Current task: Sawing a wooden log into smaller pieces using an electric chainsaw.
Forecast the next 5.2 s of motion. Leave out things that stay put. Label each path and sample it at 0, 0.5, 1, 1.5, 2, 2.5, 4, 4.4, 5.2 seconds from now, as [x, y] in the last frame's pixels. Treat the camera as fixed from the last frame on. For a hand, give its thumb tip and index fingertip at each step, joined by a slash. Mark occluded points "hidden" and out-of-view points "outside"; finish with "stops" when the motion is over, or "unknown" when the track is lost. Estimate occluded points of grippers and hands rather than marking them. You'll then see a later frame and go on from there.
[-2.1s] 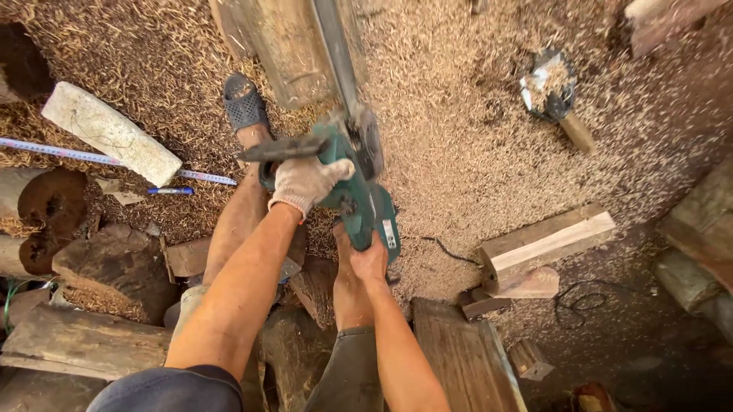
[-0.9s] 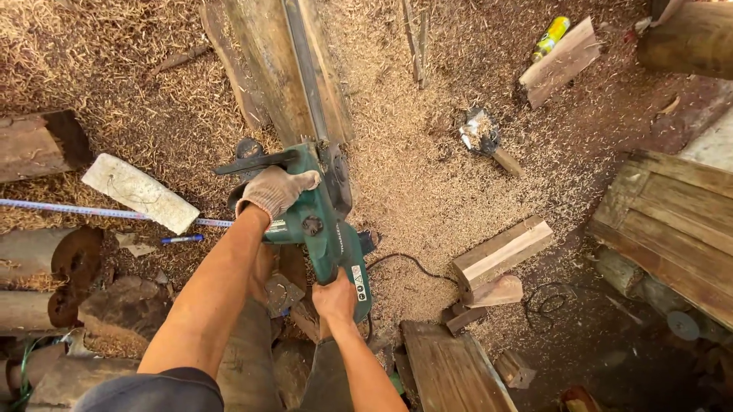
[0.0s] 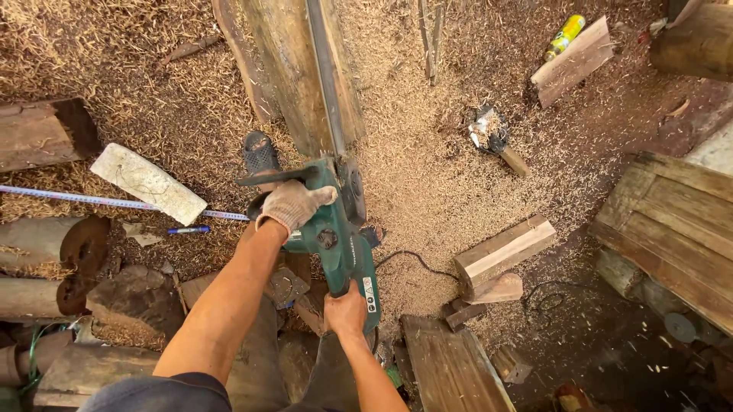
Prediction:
green electric chainsaw: [333, 204] [317, 179] [312, 171] [311, 175] [320, 187] [325, 204] [318, 163] stops
left hand: [333, 192]/[301, 192] [314, 164]/[282, 178] [306, 152]/[275, 166] [304, 159]/[274, 165] [315, 173]/[288, 183] [323, 191]/[295, 208] [316, 141]/[281, 136] [316, 138]/[282, 129] [322, 148]/[289, 153]
right hand: [330, 293]/[345, 283] [315, 272]/[329, 260] [304, 264]/[324, 257] [299, 265]/[319, 263] [308, 279]/[328, 278] [318, 293]/[333, 290] [311, 265]/[334, 258] stops

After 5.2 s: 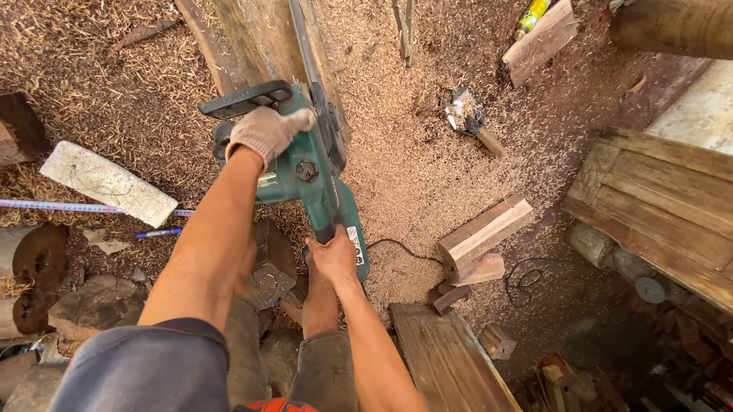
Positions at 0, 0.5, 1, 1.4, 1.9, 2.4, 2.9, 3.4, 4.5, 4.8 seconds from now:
green electric chainsaw: [314, 137] [338, 188] [339, 183] stops
left hand: [312, 119]/[277, 128] [347, 187]/[311, 188] [344, 185]/[304, 179] [340, 185]/[302, 186] [342, 186]/[303, 182] [343, 185]/[301, 179] [335, 211]/[306, 190] [329, 207]/[308, 189] [328, 205]/[317, 196] [327, 205]/[316, 197]
right hand: [307, 240]/[329, 232] [339, 260]/[359, 255] [347, 253]/[358, 246] [345, 250]/[355, 243] [345, 251]/[353, 240] [347, 247]/[353, 237] [345, 248]/[351, 238] [348, 246]/[353, 237] [349, 251]/[354, 243] [349, 253]/[355, 243]

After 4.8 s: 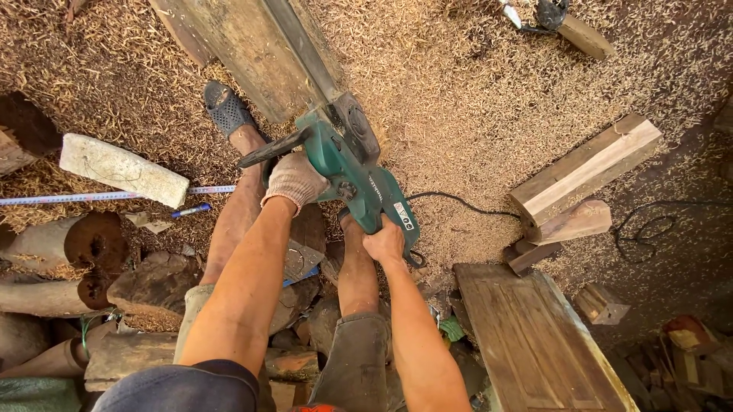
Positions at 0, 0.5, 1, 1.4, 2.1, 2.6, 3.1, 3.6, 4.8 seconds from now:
green electric chainsaw: [341, 150] [342, 151] [343, 153] [342, 153] [342, 149] [337, 142] [341, 130] stops
left hand: [326, 183]/[314, 174] [326, 185]/[314, 175] [324, 187]/[315, 174] [325, 185]/[315, 168] [330, 182]/[315, 173] [340, 149]/[300, 150] [341, 146]/[301, 126] [339, 150]/[307, 148] [341, 148]/[309, 153]
right hand: [366, 232]/[376, 219] [368, 232]/[374, 221] [368, 234]/[375, 222] [368, 235]/[375, 220] [364, 233]/[371, 220] [361, 229]/[370, 206] [363, 219]/[377, 202] [362, 213]/[370, 204] [361, 216]/[371, 207]

